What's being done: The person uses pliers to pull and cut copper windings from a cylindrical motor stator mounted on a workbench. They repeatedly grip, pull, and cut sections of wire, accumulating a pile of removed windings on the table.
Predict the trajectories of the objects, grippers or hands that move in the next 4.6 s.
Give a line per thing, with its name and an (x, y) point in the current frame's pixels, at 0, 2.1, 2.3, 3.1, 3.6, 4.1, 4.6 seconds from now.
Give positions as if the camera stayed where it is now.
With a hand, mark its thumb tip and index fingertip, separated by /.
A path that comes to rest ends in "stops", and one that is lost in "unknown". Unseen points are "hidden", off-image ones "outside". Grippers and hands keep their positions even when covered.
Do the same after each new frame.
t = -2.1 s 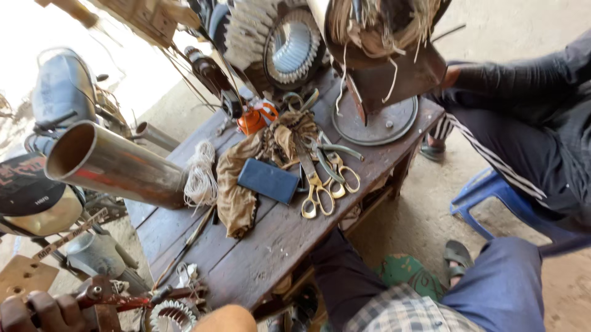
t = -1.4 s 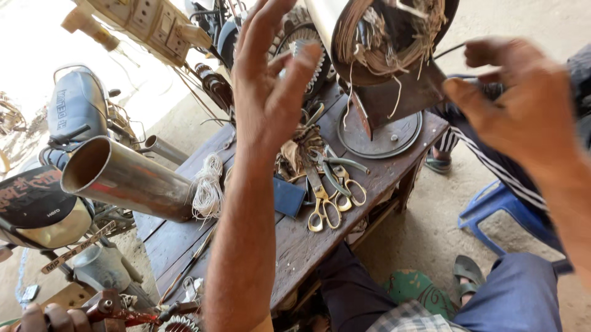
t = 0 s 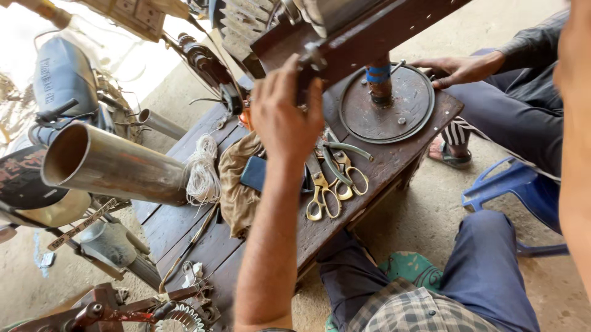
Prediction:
shiny cylindrical motor stator: (328, 9) outside outside outside outside outside outside
brown metal swivel stand with round base: (374, 51) (408, 73) stops

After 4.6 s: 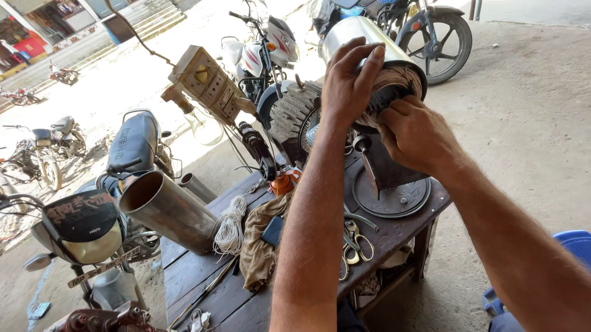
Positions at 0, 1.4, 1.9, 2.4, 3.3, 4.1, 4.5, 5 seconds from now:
shiny cylindrical motor stator: (374, 60) (389, 110) (392, 96) (394, 84) (377, 85) stops
small loop of white winding wire: hidden (372, 203) (379, 150) (388, 80) (338, 211) (306, 232) stops
bundle of white winding wire: hidden hidden hidden (411, 190) (346, 217) (360, 225) stops
bundle of white winding wire: hidden hidden hidden hidden hidden hidden (504, 264) (374, 196)
left hand: (377, 52)/(378, 44) (345, 212)/(356, 207) unknown
right hand: (382, 126)/(384, 122) (422, 189)/(417, 170) (382, 132)/(388, 129) (430, 262)/(445, 279) (384, 144)/(387, 122) (379, 136)/(386, 136) outside (369, 237)/(377, 240)

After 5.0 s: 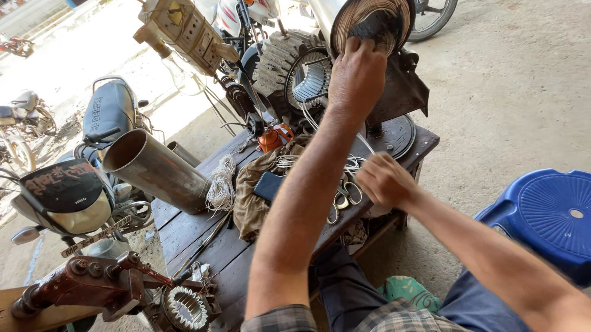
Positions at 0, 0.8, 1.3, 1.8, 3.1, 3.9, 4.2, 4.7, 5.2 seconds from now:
bundle of white winding wire: (362, 143) (339, 117) (339, 117) (339, 117) (339, 117) (339, 117) (339, 117) (350, 126) (354, 129)
long loop of white winding wire: hidden (396, 61) (378, 102) (388, 146) (324, 149) (317, 143) (303, 143) (309, 148) (309, 148)
left hand: (375, 60)/(376, 56) (411, 98)/(406, 96) (410, 146)/(397, 141) (409, 224)/(406, 224) (346, 177)/(342, 174) (342, 159)/(335, 155) (352, 157)/(334, 139) (356, 126)/(342, 111) (373, 138)/(339, 122)
right hand: (358, 180)/(365, 183) (414, 158)/(416, 159) (373, 81)/(370, 60) (369, 108)/(382, 116) (323, 167)/(321, 155) (297, 174)/(292, 158) (296, 151)/(294, 145) (354, 205)/(354, 198) (378, 162)/(395, 141)

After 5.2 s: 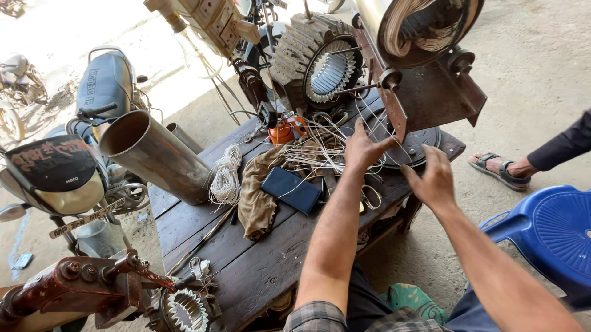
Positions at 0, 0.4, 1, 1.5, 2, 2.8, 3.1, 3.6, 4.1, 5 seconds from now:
shiny cylindrical motor stator: (420, 22) (420, 22) (420, 22) (420, 22) outside outside outside outside outside outside
brown metal swivel stand with round base: (427, 103) (427, 103) (427, 103) (427, 103) (436, 98) (478, 105) stops
bundle of white winding wire: (377, 129) (357, 135) (337, 152) (439, 157) stops
long loop of white winding wire: (328, 146) (328, 146) (333, 163) (456, 162) stops
left hand: (398, 140)/(360, 120) (357, 142)/(358, 143) (327, 130)/(305, 120) (437, 104)/(383, 54) (391, 32)/outside (387, 20)/outside (399, 3)/outside (399, 4)/outside outside outside
right hand: (401, 166)/(421, 146) (366, 167)/(372, 144) (361, 134)/(361, 132) (466, 145)/(468, 139) (460, 90)/(485, 56) (465, 80)/(492, 45) (425, 60)/(426, 40) (422, 55)/(419, 41) (421, 50)/(418, 43) (405, 46)/(409, 49)

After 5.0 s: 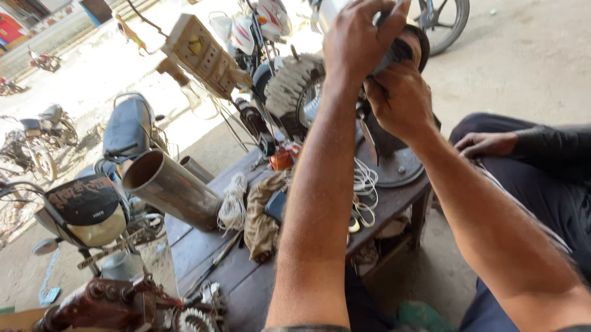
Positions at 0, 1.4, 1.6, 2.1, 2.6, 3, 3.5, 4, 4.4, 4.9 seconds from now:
shiny cylindrical motor stator: (380, 35) (377, 32) (375, 31) (374, 32) (378, 34) (381, 27) (376, 34) (365, 30) (367, 29) (371, 30)
left hand: (406, 9)/(391, 7) (395, 9)/(388, 3) (396, 9)/(388, 2) (396, 8)/(388, 2) (397, 3)/(383, 4) (387, 1)/(376, 10) outside (376, 77)/(377, 75) (382, 89)/(371, 85) (384, 92)/(376, 76)
right hand: (369, 84)/(373, 85) (375, 92)/(379, 87) (375, 92)/(379, 88) (380, 76)/(383, 72) (370, 87)/(372, 76) (370, 87)/(371, 69) (445, 60)/(458, 36) (393, 96)/(388, 24) (385, 97)/(400, 14) (405, 75)/(410, 20)

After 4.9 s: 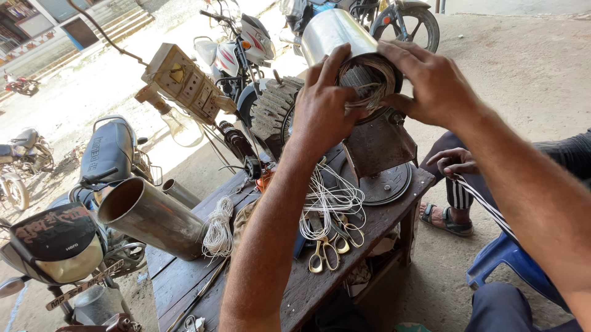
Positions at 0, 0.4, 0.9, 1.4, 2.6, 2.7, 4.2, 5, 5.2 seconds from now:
shiny cylindrical motor stator: (349, 60) (350, 60) (348, 60) (349, 60) (359, 56) (356, 56) (338, 75) stops
brown metal swivel stand with round base: (379, 152) (379, 152) (379, 152) (379, 152) (379, 152) (379, 152) (349, 154) (350, 163) (351, 166)
left hand: (365, 116)/(356, 101) (365, 112)/(358, 104) (367, 109)/(358, 96) (366, 68)/(346, 54) (412, 65)/(367, 30) (411, 65)/(369, 29) (288, 147)/(263, 125) (334, 150)/(327, 127) (326, 144)/(323, 128)
right hand: (384, 99)/(386, 48) (392, 101)/(389, 96) (379, 106)/(383, 97) (370, 107)/(368, 100) (350, 115)/(355, 111) (350, 117)/(356, 113) (399, 124)/(418, 93) (373, 164)/(383, 115) (373, 164)/(385, 114)

